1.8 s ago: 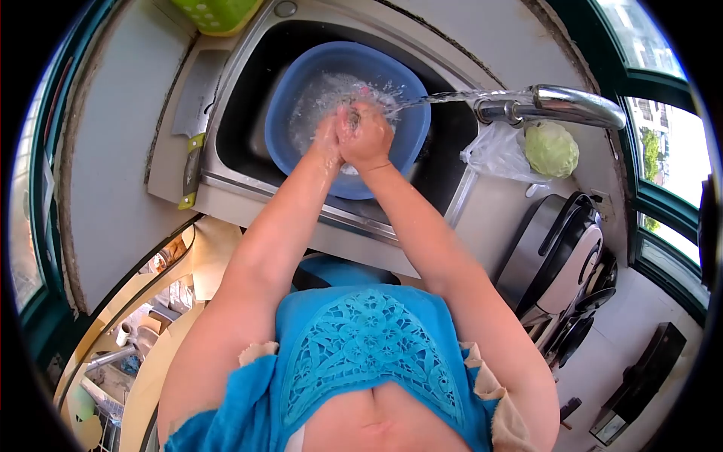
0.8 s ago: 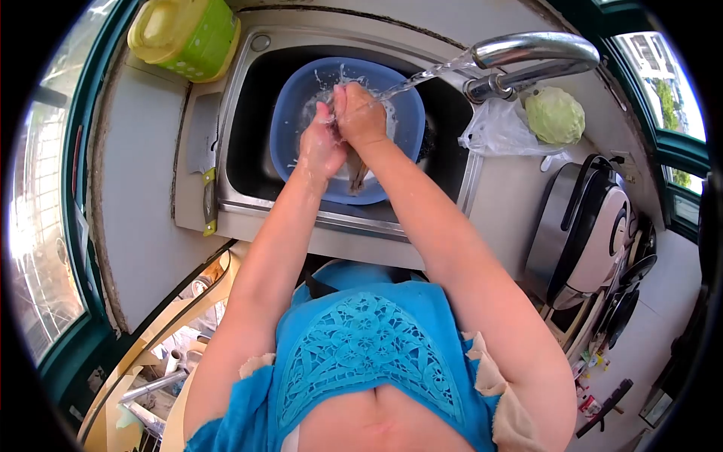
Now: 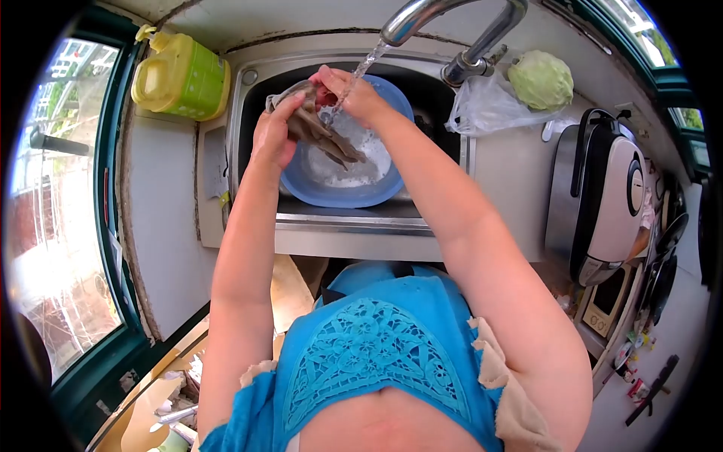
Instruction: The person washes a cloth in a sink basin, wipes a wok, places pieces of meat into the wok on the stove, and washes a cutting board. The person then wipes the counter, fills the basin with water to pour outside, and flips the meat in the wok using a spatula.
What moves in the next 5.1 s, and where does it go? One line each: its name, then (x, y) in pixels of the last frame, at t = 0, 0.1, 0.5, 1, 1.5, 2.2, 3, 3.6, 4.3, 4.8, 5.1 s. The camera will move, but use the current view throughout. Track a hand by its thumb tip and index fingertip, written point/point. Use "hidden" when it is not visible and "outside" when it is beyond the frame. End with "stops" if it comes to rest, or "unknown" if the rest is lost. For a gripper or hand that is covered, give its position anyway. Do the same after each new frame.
beige dishcloth: (313, 122) (302, 110) (290, 106) (309, 125) (324, 138) (320, 123) (325, 139) (304, 117) (349, 137) (328, 126) (337, 123)
left hand: (299, 93)/(308, 93) (285, 84)/(304, 83) (288, 93)/(298, 88) (287, 119)/(304, 110) (308, 126)/(324, 114) (299, 106)/(311, 107) (315, 105)/(336, 97) (289, 126)/(330, 130) (336, 119)/(363, 122) (296, 123)/(343, 118) (328, 122)/(350, 123)
right hand: (317, 74)/(310, 89) (319, 95)/(312, 110) (270, 112)/(282, 126) (317, 128)/(319, 133) (319, 114)/(327, 118) (335, 141)/(327, 102) (315, 169)/(317, 156) (311, 128)/(302, 109) (368, 105)/(370, 98) (502, 34)/(498, 38) (418, 110)/(415, 94)

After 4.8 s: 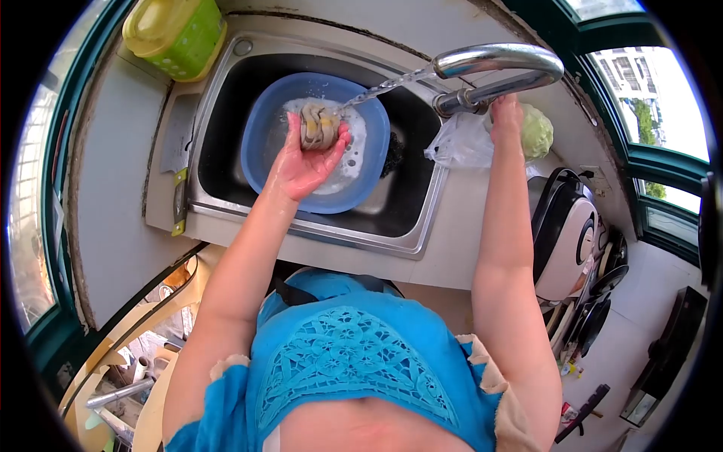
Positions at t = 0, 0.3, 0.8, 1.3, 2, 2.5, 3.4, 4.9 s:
beige dishcloth: (319, 125) (330, 125) (327, 142) (283, 142) (230, 144) (213, 157) (180, 182) (511, 408)
blue plastic basin: (316, 142) (316, 142) (316, 142) (316, 142) (315, 143) (348, 151) (271, 163) (539, 413)
left hand: (287, 113)/(336, 121) (323, 122)/(342, 128) (349, 164)/(335, 169) (368, 165)/(363, 150) (254, 160)/(241, 149) (238, 175)/(230, 164) (205, 203)/(196, 179) (518, 397)/(519, 395)
right hand: (509, 84)/(501, 85) (415, 135)/(413, 117) (318, 145)/(297, 125) (318, 137)/(302, 141) (366, 171)/(368, 177) (412, 140)/(421, 139) (378, 146)/(381, 146) (517, 411)/(517, 410)

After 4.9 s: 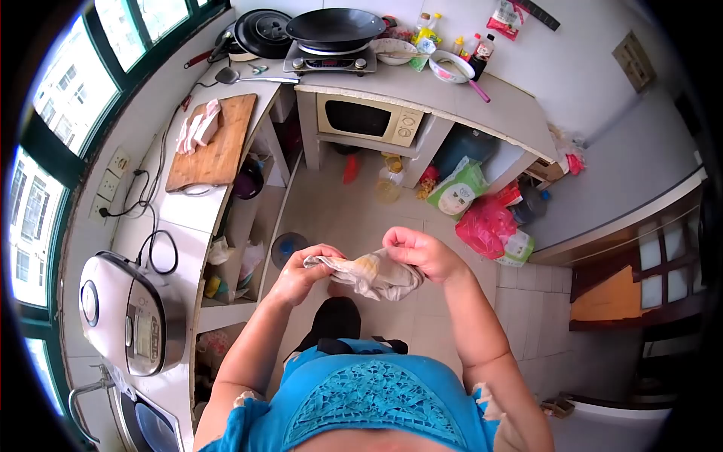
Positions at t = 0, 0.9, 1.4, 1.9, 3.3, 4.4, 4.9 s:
beige dishcloth: (373, 273) outside (324, 25) (258, 4) (331, 30) (304, 45) (408, 34)
left hand: (337, 267)/(340, 258) (258, 99)/(259, 101) (202, 135)/(199, 138) (200, 143)/(197, 145) (226, 122)/(226, 124) (227, 126)/(226, 128) (217, 111)/(215, 112)
right hand: (390, 247)/(387, 247) outside outside outside (351, 3)/(351, 4) (308, 23)/(303, 25) (428, 8)/(423, 6)

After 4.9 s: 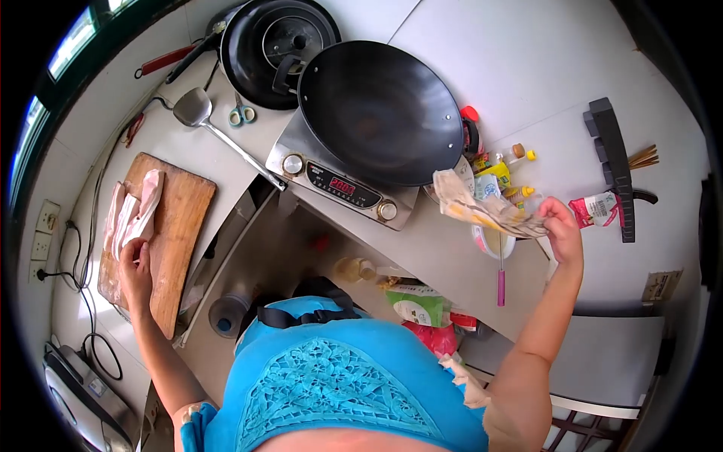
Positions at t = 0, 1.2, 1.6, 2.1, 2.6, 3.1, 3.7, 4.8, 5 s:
beige dishcloth: (483, 210) hidden hidden (466, 253) stops
long pork belly strip: (145, 209) (160, 221) (156, 222) (391, 117) (378, 107) stops
short pork belly strip: (125, 224) (125, 224) (125, 224) (125, 224) (126, 224) (126, 224) (138, 258) (381, 123) (374, 124)
left hand: (144, 245)/(143, 242) (160, 255)/(145, 244) (131, 255)/(126, 233) (369, 110)/(375, 100) (147, 122)/(139, 98) (123, 253)/(111, 253) (115, 271)/(109, 265) (361, 110)/(372, 102) (288, 60)/(295, 39)
right hand: (545, 223)/(542, 215) (153, 196)/(139, 197) (184, 205)/(172, 195) (418, 123)/(418, 111) (544, 100)/(533, 87) (271, 311)/(261, 303) (132, 248)/(116, 243) (409, 118)/(406, 111) (504, 124)/(505, 102)

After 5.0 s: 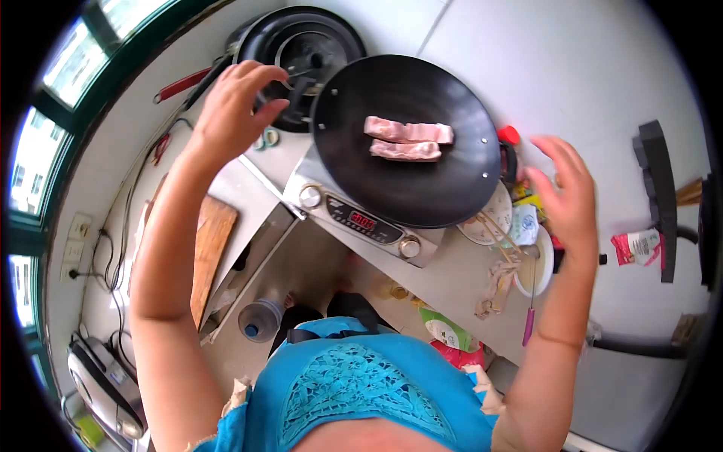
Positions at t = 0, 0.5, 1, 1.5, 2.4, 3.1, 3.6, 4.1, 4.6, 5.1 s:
tapered pork belly strip: (143, 232) (145, 228) (144, 245) (418, 171) (457, 195) (402, 168) (400, 165) (406, 164) (402, 168) (402, 168)
left hand: (278, 101)/(282, 76) (148, 248)/(134, 244) (133, 270)/(137, 243) (376, 154)/(404, 138) (441, 124)/(481, 88) (247, 247)/(254, 211) (230, 271)/(232, 247) (222, 279)/(223, 258) (182, 301)/(181, 301) (177, 346)/(169, 344)
right hand: (537, 171)/(540, 142) (374, 354)/(380, 320) (249, 306)/(230, 286) (436, 194)/(431, 173) (473, 172)/(470, 168) (421, 159)/(406, 152) (419, 160)/(411, 155) (429, 161)/(428, 155) (505, 209)/(510, 220) (209, 232)/(209, 216)

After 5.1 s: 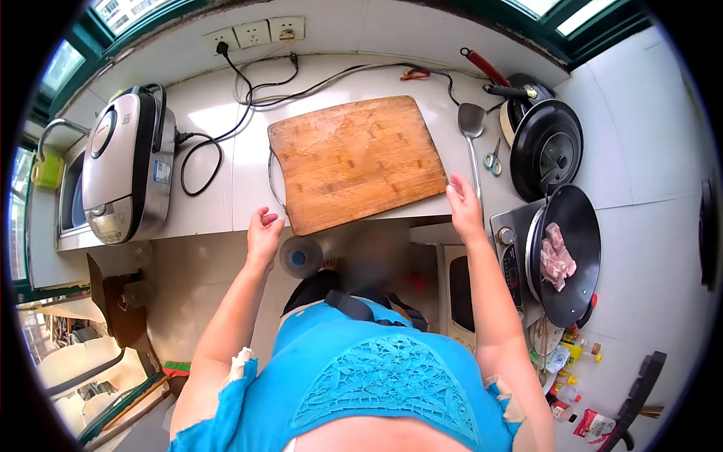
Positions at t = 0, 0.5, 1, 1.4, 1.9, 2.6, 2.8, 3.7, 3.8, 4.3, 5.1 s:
wooden cutting board: (356, 162) (360, 174) (233, 299) (151, 376) (60, 310) (46, 209) (47, 200) (51, 181) (47, 181) (41, 190) (49, 197)
left hand: (281, 218)/(266, 207) (302, 233)/(298, 238) (211, 374)/(212, 358) (166, 442)/(150, 421) (67, 368)/(59, 350) (32, 234)/(34, 218) (32, 219)/(35, 206) (34, 175)/(36, 175) (31, 180)/(33, 180) (27, 202)/(30, 191) (31, 204)/(35, 194)
right hand: (450, 187)/(453, 176) (444, 149)/(444, 162) (294, 277)/(302, 266) (150, 328)/(155, 316) (72, 189)/(75, 186) (60, 159)/(60, 165) (54, 159)/(52, 162) (36, 174)/(40, 172) (37, 189)/(39, 181) (48, 165)/(54, 158) (43, 190)/(47, 182)

